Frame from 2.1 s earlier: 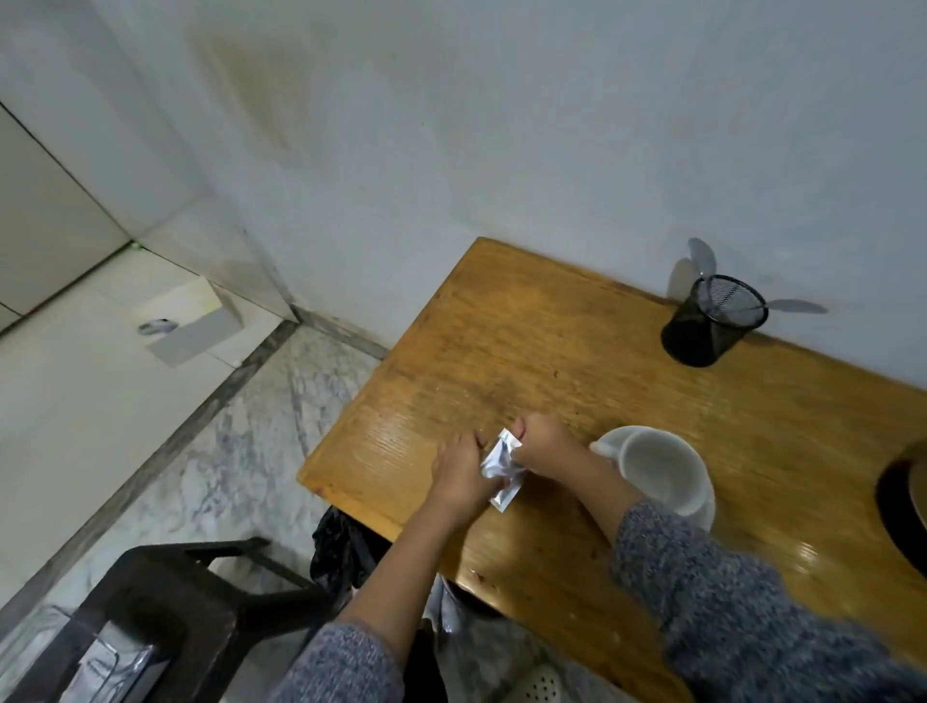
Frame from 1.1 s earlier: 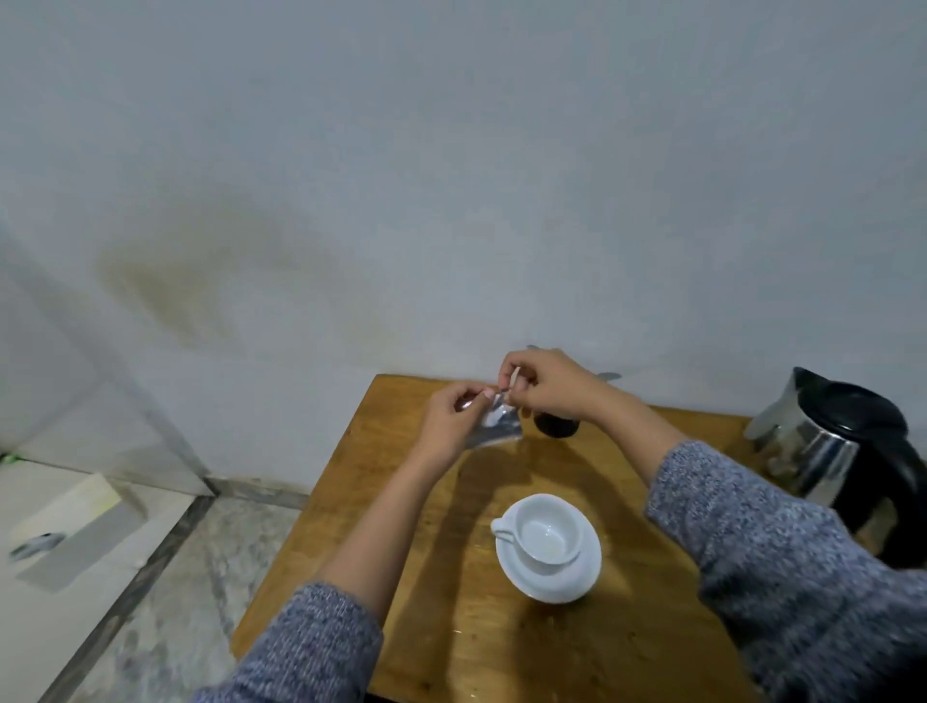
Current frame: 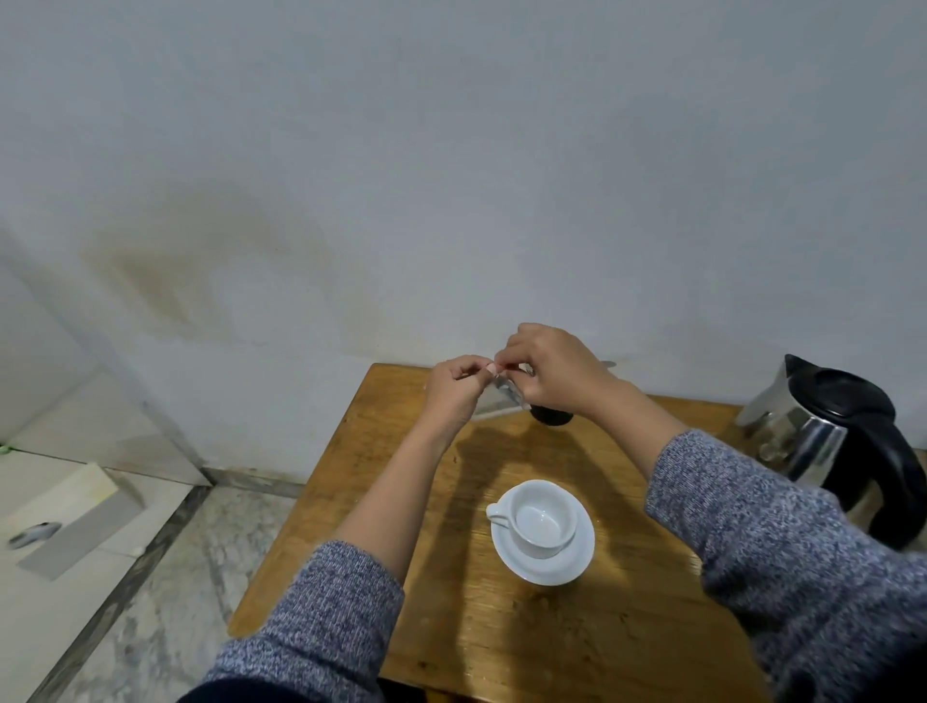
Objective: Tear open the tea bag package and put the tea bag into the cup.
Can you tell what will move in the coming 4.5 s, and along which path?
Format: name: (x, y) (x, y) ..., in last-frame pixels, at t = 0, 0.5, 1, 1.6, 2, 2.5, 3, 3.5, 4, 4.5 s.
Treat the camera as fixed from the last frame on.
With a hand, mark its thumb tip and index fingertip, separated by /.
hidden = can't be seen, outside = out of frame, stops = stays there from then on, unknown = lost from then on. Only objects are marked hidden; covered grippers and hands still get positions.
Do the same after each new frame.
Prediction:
silver foil tea packet: (498, 397) (444, 382) (390, 396) (396, 422) (513, 406) (589, 465) (560, 501) (542, 493) (542, 501) (537, 499)
narrow silver foil strip: hidden hidden (440, 479) (412, 541) stops
left hand: (497, 368)/(504, 372) (435, 361)/(447, 369) (373, 370)/(380, 373) (383, 392)/(390, 395) (496, 379)/(502, 378) (558, 455)/(571, 429) (548, 483)/(556, 480) (529, 488)/(531, 487) (527, 496)/(530, 492) (523, 495)/(526, 490)
right hand: (505, 373)/(499, 378) (471, 403)/(467, 410) (459, 452)/(443, 457) (400, 506)/(407, 491) (500, 425)/(503, 426) (599, 467)/(596, 460) (577, 481)/(579, 489) (557, 489)/(563, 491) (558, 496)/(566, 507) (549, 501)/(561, 510)

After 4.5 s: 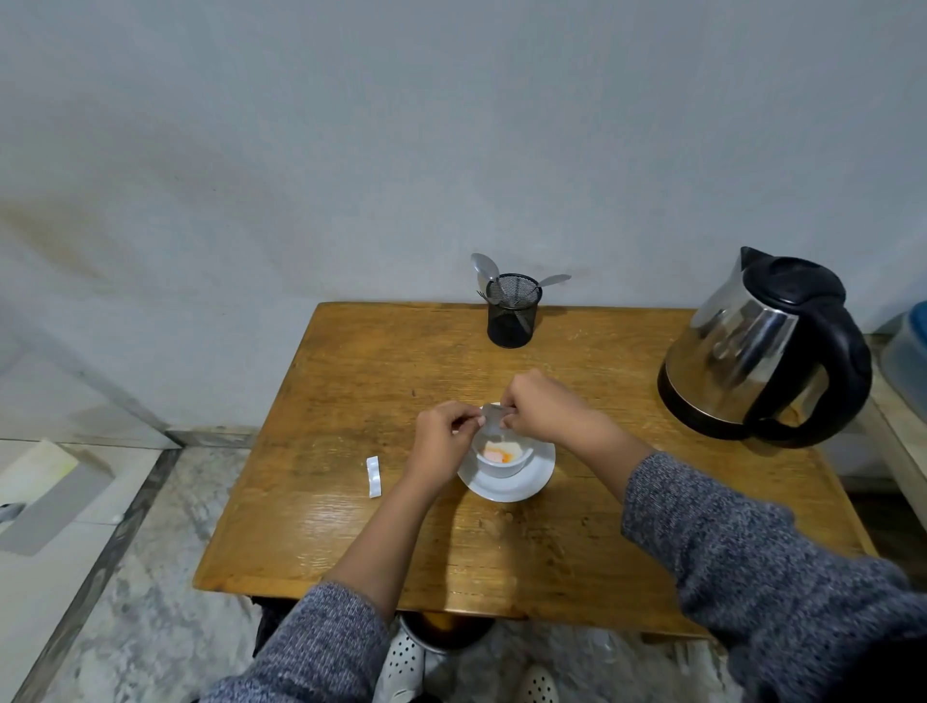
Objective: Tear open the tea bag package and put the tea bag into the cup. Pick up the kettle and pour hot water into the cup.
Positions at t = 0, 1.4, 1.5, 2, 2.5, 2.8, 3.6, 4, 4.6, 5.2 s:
silver foil tea packet: (494, 422) (371, 452) (370, 466) (370, 482) stops
steel electric kettle with black handle: (753, 348) (753, 348) (753, 348) (753, 348) (753, 348) (753, 348) (753, 335) (718, 287) (621, 420) (623, 420)
left hand: (479, 419)/(482, 414) (342, 461)/(349, 458) (338, 473)/(347, 472) (347, 504)/(353, 476) (409, 441)/(418, 436) (461, 424)/(474, 428) (468, 429)/(479, 429) (464, 431)/(475, 432) (464, 430)/(476, 434) (466, 437)/(477, 426)
right hand: (505, 422)/(516, 429) (389, 461)/(382, 452) (383, 473)/(379, 463) (385, 495)/(381, 486) (500, 388)/(489, 388) (907, 330)/(884, 317) (909, 343)/(867, 346) (899, 243)/(846, 275) (656, 326)/(683, 369) (611, 328)/(639, 364)

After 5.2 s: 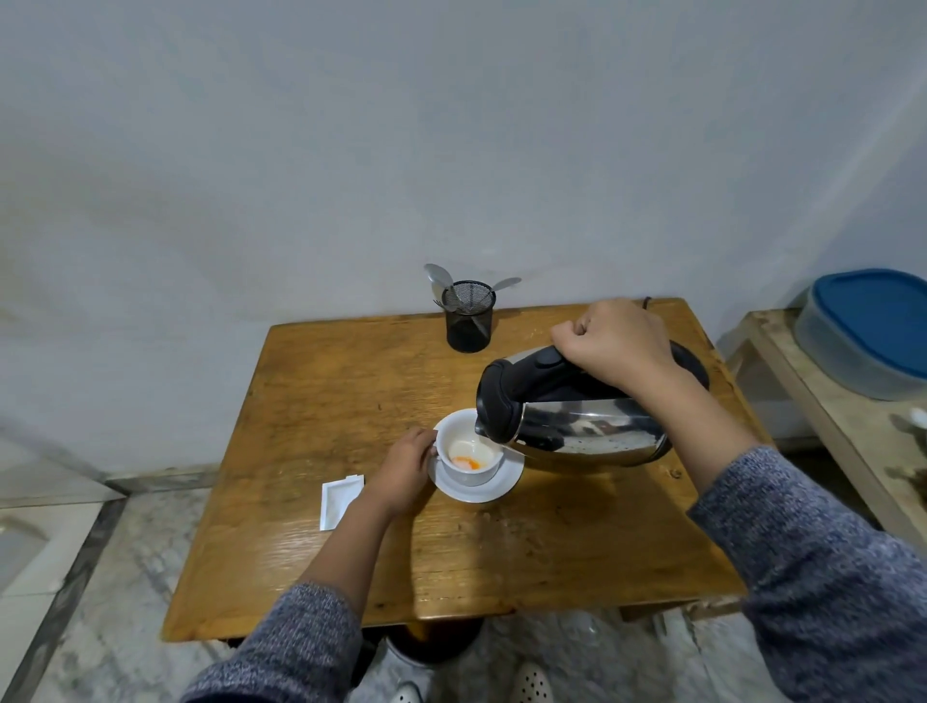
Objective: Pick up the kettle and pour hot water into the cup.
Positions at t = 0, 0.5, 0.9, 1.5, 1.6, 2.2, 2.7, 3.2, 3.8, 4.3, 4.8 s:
right hand: (565, 325)/(593, 355) (546, 312)/(574, 340) (542, 316)/(572, 343) (545, 323)/(575, 349) (548, 323)/(575, 349) (547, 325)/(575, 351) (548, 317)/(577, 348) (546, 317)/(575, 345) stops

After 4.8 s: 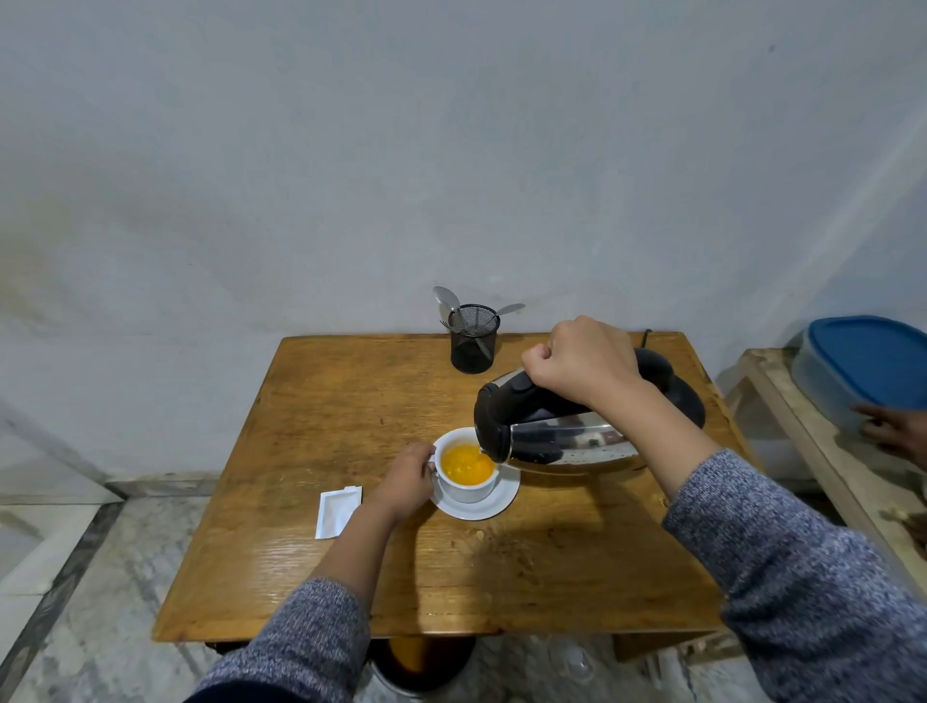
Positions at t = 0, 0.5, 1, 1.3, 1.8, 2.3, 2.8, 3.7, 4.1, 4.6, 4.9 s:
steel electric kettle with black handle: (578, 420) (575, 420) (582, 424) (581, 426) (583, 423) (665, 357) (691, 355) (668, 357) (673, 354) (678, 362) (688, 357)
right hand: (538, 343)/(567, 369) (536, 345)/(564, 370) (549, 349)/(576, 375) (548, 351)/(577, 378) (619, 328)/(639, 361) (776, 346)/(750, 357) (788, 357)/(752, 364) (775, 355)/(750, 373) (776, 346)/(753, 360) (794, 373)/(769, 380) (788, 356)/(760, 368)

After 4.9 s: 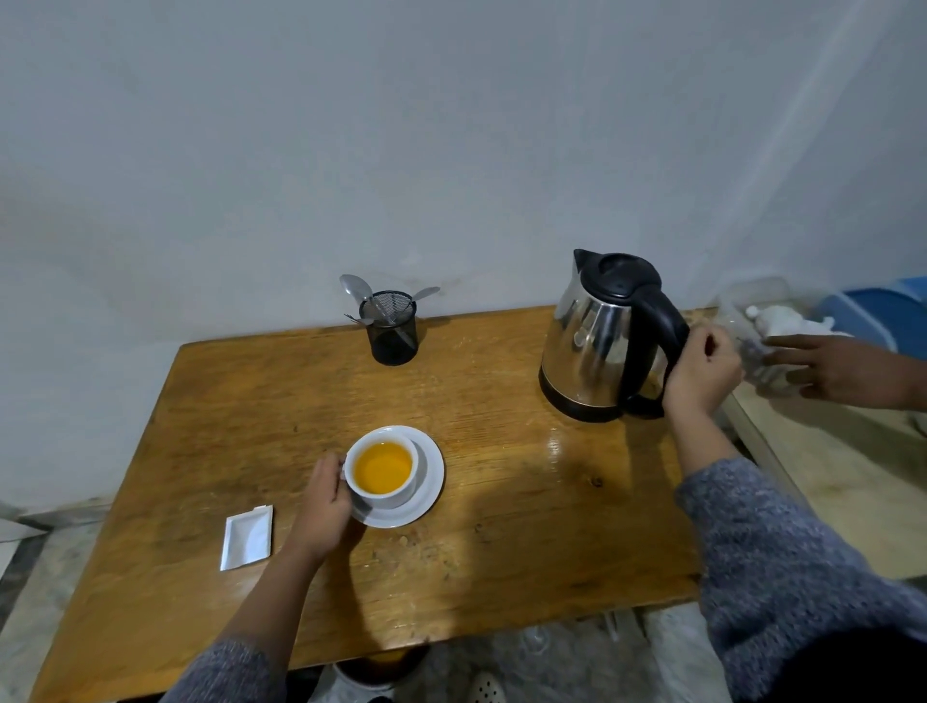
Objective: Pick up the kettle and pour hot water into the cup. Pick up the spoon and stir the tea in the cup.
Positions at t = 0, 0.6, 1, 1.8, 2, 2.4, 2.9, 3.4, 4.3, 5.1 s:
metal spoon: (369, 297) (369, 297) (370, 300) (339, 244) (338, 251) (375, 389) (380, 443) (374, 451) (385, 452) (385, 453)
left hand: (354, 470)/(362, 463) (355, 468)/(363, 457) (353, 469)/(363, 458) (355, 466)/(367, 441) (356, 465)/(367, 450) (353, 464)/(363, 463) (347, 470)/(359, 468) (348, 469)/(359, 467) stops
right hand: (702, 325)/(675, 340) (425, 302)/(418, 303) (391, 311)/(388, 315) (358, 243)/(357, 250) (359, 247)/(353, 254) (415, 363)/(399, 373) (373, 426)/(372, 426) (374, 437)/(372, 446) (384, 421)/(387, 432) (382, 429)/(388, 441)

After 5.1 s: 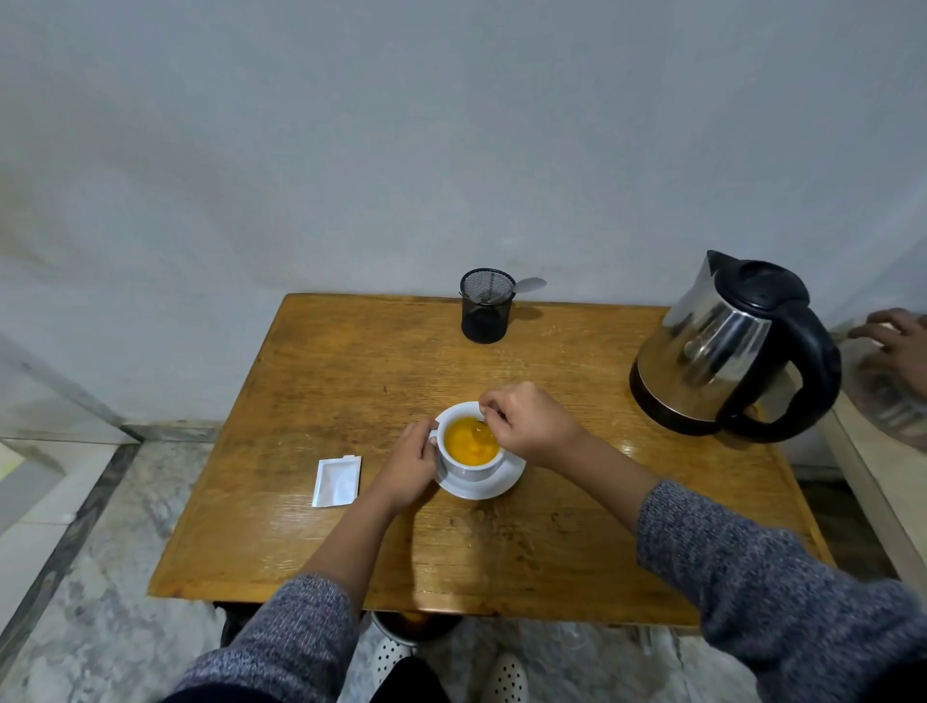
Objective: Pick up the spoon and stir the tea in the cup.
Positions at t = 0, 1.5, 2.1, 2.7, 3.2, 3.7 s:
metal spoon: (482, 426) (479, 424) (476, 442) (485, 427) (483, 411) (568, 404)
right hand: (485, 403)/(486, 416) (487, 405)/(478, 407) (476, 413)/(470, 420) (511, 392)/(502, 408) (486, 405)/(483, 404) (610, 413)/(603, 408)

